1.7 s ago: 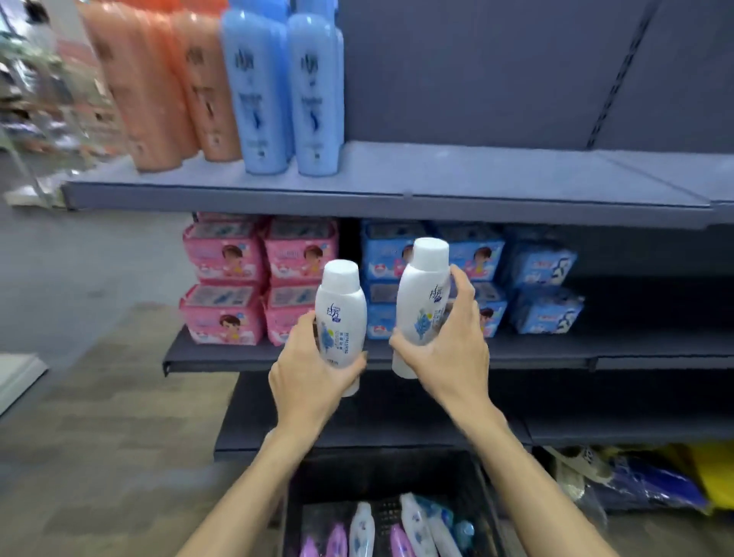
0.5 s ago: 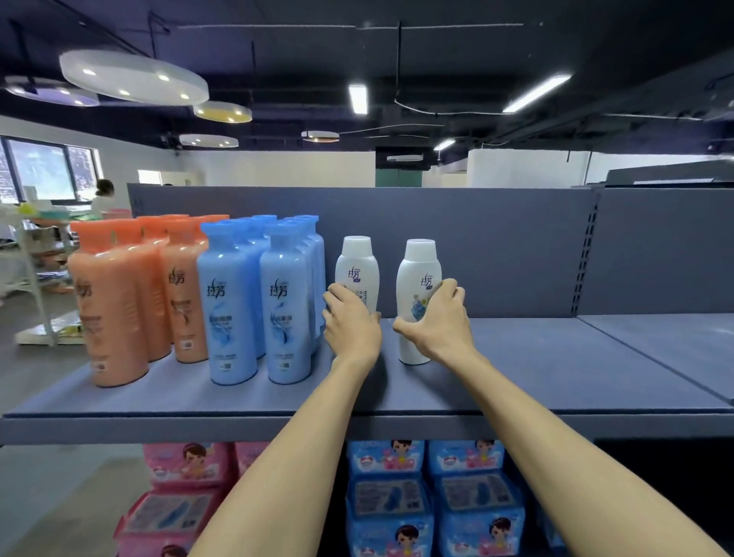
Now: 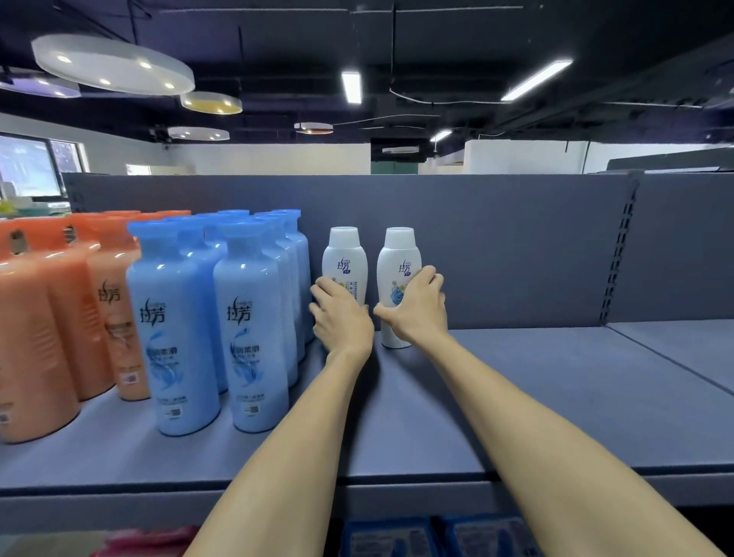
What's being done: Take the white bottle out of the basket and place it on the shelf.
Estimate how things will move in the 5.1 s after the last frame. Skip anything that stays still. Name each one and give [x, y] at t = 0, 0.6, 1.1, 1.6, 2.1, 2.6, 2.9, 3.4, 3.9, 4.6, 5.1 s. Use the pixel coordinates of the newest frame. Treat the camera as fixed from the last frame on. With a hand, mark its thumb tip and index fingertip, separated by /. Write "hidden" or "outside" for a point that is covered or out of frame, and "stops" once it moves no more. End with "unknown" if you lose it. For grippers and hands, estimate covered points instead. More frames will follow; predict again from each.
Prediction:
white bottle: [344, 281] [343, 276] [334, 298] stops
left hand: [364, 307]/[328, 289] [364, 302]/[328, 286] [360, 339]/[344, 308] [395, 530]/[368, 458] outside outside outside outside outside outside outside
right hand: [376, 307]/[415, 286] [373, 302]/[409, 281] [370, 307]/[414, 282] [432, 529]/[474, 448] outside outside outside outside outside outside outside

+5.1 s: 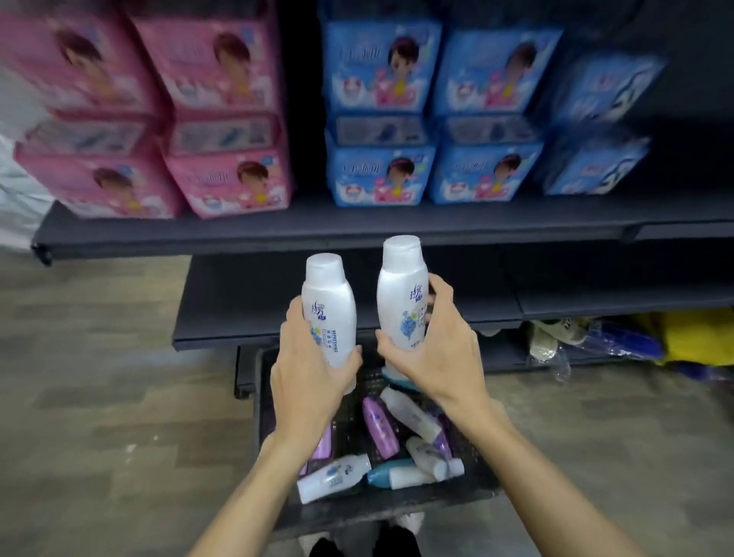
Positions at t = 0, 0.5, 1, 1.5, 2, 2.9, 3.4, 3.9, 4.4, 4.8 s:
white bottle: [329, 320] [303, 100] hidden outside outside outside outside outside outside outside
white bottle: [403, 306] [502, 37] hidden outside outside outside outside stops
left hand: [360, 350]/[315, 299] [394, 166]/outside unknown
right hand: [377, 336]/[423, 275] [415, 94]/outside unknown

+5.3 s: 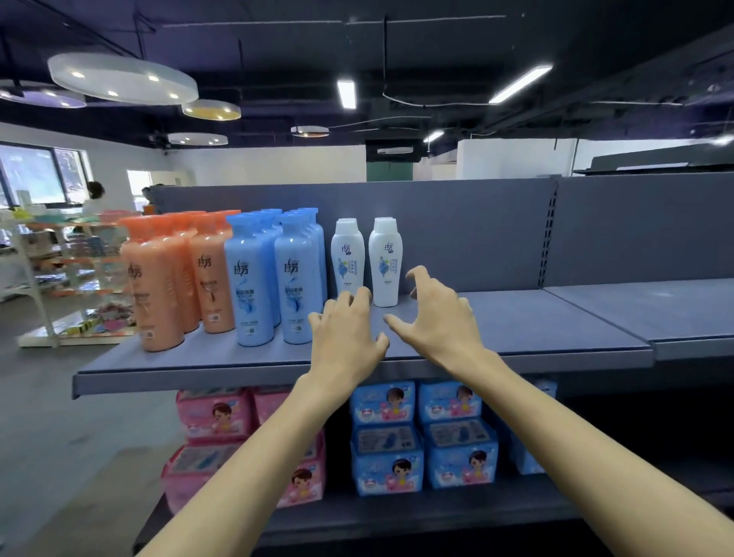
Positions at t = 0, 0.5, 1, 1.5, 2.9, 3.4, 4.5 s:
left hand: [382, 327]/[368, 303] [377, 468]/[364, 439] outside outside outside outside outside
right hand: [386, 315]/[408, 284] [395, 463]/[414, 422] outside outside outside outside outside

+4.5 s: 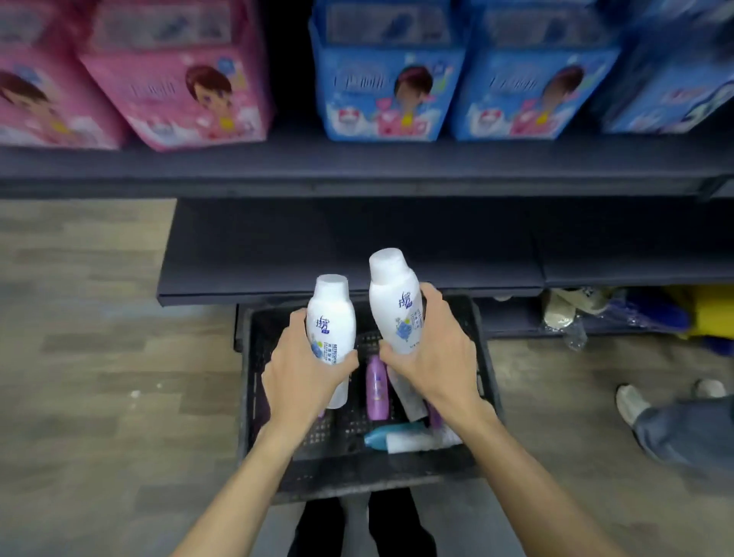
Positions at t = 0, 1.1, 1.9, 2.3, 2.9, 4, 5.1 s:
white bottle: [331, 339] hidden outside outside outside outside outside

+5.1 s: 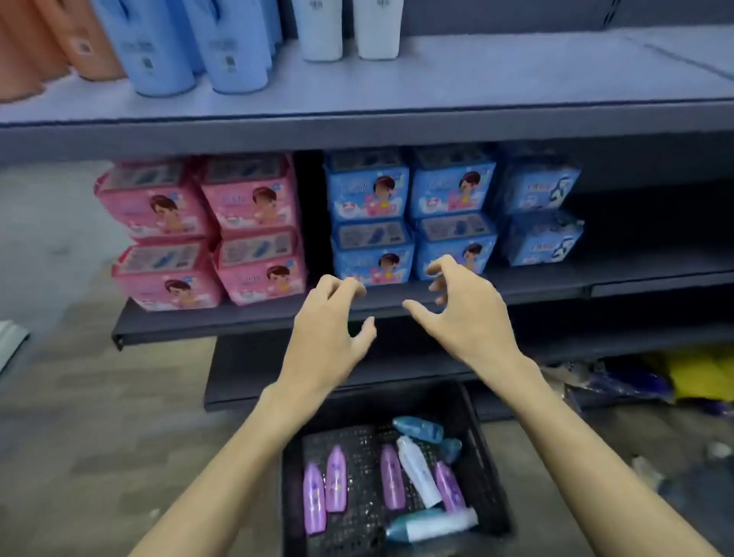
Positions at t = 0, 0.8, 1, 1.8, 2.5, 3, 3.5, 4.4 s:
white bottle: [442, 525] [442, 525] [442, 525] [442, 525] [434, 507] [407, 500] [367, 475] [365, 477]
white bottle: [419, 471] [419, 471] [419, 471] [419, 471] [419, 471] [419, 471] [403, 452] [400, 446]
left hand: [373, 319]/[365, 294] [400, 498]/[397, 482] [409, 505]/[407, 491] [417, 515]/[427, 490] [422, 509]/[425, 483] [391, 519]/[390, 490] [376, 502]/[356, 481] [380, 496]/[358, 484]
right hand: [403, 301]/[427, 276] [432, 490]/[442, 468] [438, 494]/[446, 471] [440, 480]/[443, 467] [440, 478]/[442, 467] [431, 471]/[434, 460] [406, 479]/[414, 446] [405, 470]/[409, 444]

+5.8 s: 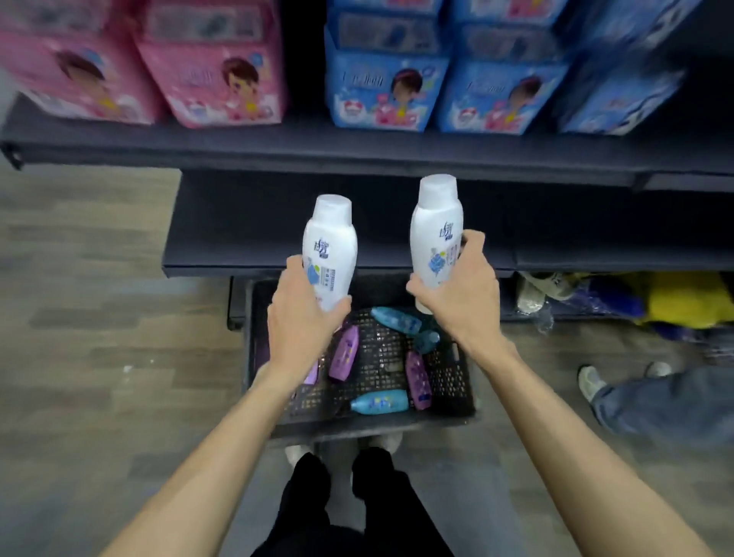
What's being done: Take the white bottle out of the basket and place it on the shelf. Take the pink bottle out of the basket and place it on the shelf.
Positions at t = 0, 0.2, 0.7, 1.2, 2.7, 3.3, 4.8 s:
white bottle: [329, 257] [343, 179] hidden hidden hidden hidden hidden
white bottle: [436, 242] [459, 167] hidden hidden outside hidden hidden
left hand: [348, 300]/[314, 276] [368, 244]/[320, 200] unknown
right hand: [411, 281]/[451, 250] [413, 221]/[477, 177] unknown

